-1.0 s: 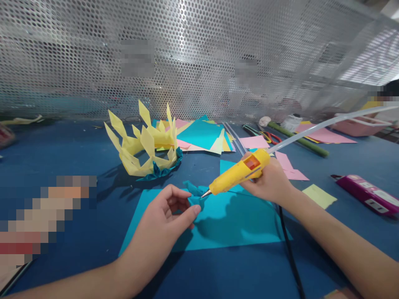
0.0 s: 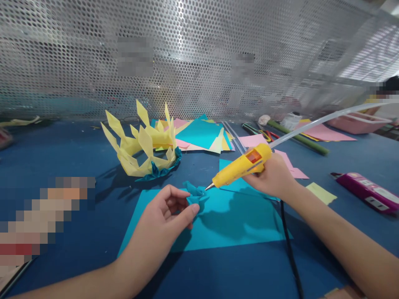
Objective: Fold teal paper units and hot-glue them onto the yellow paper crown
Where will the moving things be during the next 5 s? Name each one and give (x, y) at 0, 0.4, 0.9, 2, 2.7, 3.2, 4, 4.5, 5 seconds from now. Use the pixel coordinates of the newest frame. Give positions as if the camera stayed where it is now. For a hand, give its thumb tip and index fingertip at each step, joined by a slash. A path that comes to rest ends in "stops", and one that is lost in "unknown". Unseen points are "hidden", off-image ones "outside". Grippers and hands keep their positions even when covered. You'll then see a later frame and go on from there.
yellow hot glue gun: (246, 164) (245, 163) (250, 167) (251, 166) (252, 164) (251, 164) (250, 163) (254, 166) (257, 169)
left hand: (201, 202)/(186, 201) (202, 202)/(188, 201) (203, 203)/(191, 200) (203, 204)/(192, 201) (204, 207)/(194, 202) stops
right hand: (243, 169)/(246, 168) (242, 167)/(248, 169) (242, 171)/(247, 168) (246, 170)/(251, 171) (247, 168)/(253, 171) (247, 168)/(251, 170) (247, 166)/(252, 169) (249, 168)/(254, 170) (250, 169)/(251, 168)

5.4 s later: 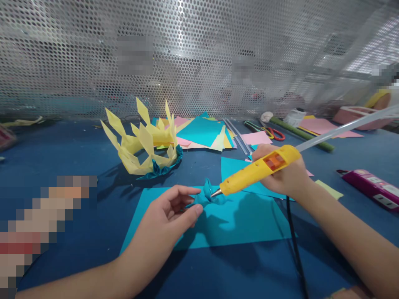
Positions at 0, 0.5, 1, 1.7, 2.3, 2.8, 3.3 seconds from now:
yellow hot glue gun: (264, 169) (267, 171) (268, 171) (263, 168) (260, 168) (272, 132) (286, 162)
right hand: (257, 167)/(256, 166) (256, 168)/(257, 169) (257, 167)/(257, 169) (257, 164)/(253, 165) (255, 165)/(251, 164) (263, 145)/(271, 145) (273, 139)/(269, 132)

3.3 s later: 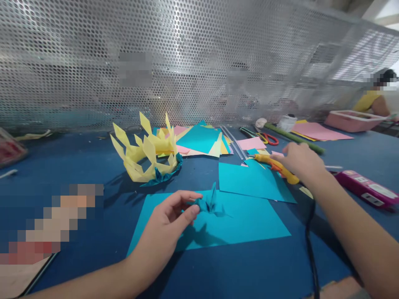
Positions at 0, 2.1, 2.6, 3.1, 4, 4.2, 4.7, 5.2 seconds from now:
folded teal paper unit: (208, 203) (223, 171) (221, 186) (216, 195) (196, 214) (195, 213) stops
yellow paper crown: (148, 158) (157, 177) (153, 179) (155, 181) (160, 187) stops
left hand: (200, 205)/(200, 201) (158, 193)/(158, 184) (155, 207)/(146, 162) (164, 205)/(166, 185) (183, 219)/(185, 227) (184, 219)/(184, 236) (186, 234)/(192, 221) (188, 231)/(198, 216)
right hand: (264, 145)/(260, 139) (226, 158)/(223, 163) (223, 182)/(232, 184) (221, 194)/(230, 195) (199, 211)/(207, 217) (198, 210)/(207, 217) (197, 206)/(203, 215) (196, 205)/(200, 214)

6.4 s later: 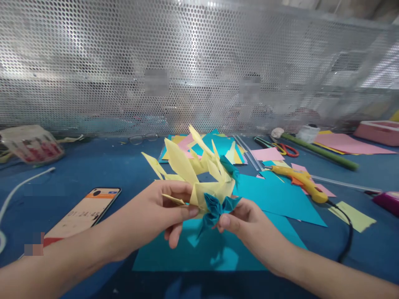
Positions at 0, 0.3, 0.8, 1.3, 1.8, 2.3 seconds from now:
folded teal paper unit: (217, 211) (216, 211) (217, 221) stops
left hand: (207, 212)/(214, 209) (208, 219)/(214, 208) (217, 228)/(215, 229) (215, 227)/(215, 228) (213, 229)/(214, 230) (213, 224)/(197, 223)
right hand: (216, 220)/(215, 217) (215, 216)/(215, 215) (208, 241)/(205, 216) (209, 244)/(202, 215) (212, 238)/(203, 203) (210, 248)/(201, 204)

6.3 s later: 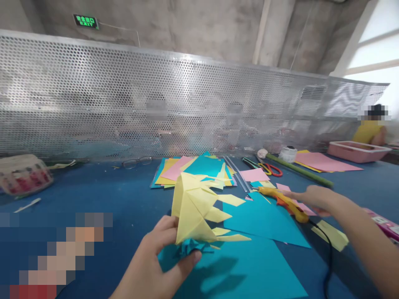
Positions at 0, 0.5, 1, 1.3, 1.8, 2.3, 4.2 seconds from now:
yellow hot glue gun: (284, 200) (283, 197) (267, 175) (255, 177) (256, 194) (253, 220) (250, 229)
folded teal paper unit: (193, 247) (189, 245) (185, 222) (176, 215) (165, 233) (168, 247) (180, 258)
yellow paper crown: (199, 209) (192, 208) (189, 200) (179, 189) (157, 172) (151, 162) (176, 177)
left hand: (201, 246)/(204, 232) (199, 256)/(193, 261) (194, 228)/(194, 227) (185, 217)/(184, 212) (170, 232)/(172, 213) (156, 235)/(159, 242) (163, 251)/(180, 242)

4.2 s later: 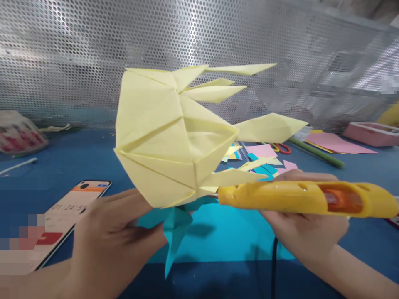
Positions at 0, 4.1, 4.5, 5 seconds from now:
yellow hot glue gun: (302, 199) (286, 174) stops
folded teal paper unit: (178, 223) (193, 226) (191, 221) (191, 221)
yellow paper crown: (175, 136) (208, 170) (202, 174) (202, 176)
right hand: (250, 191)/(272, 187) (215, 219)/(216, 211) (211, 212)/(213, 211) (210, 215)/(212, 211)

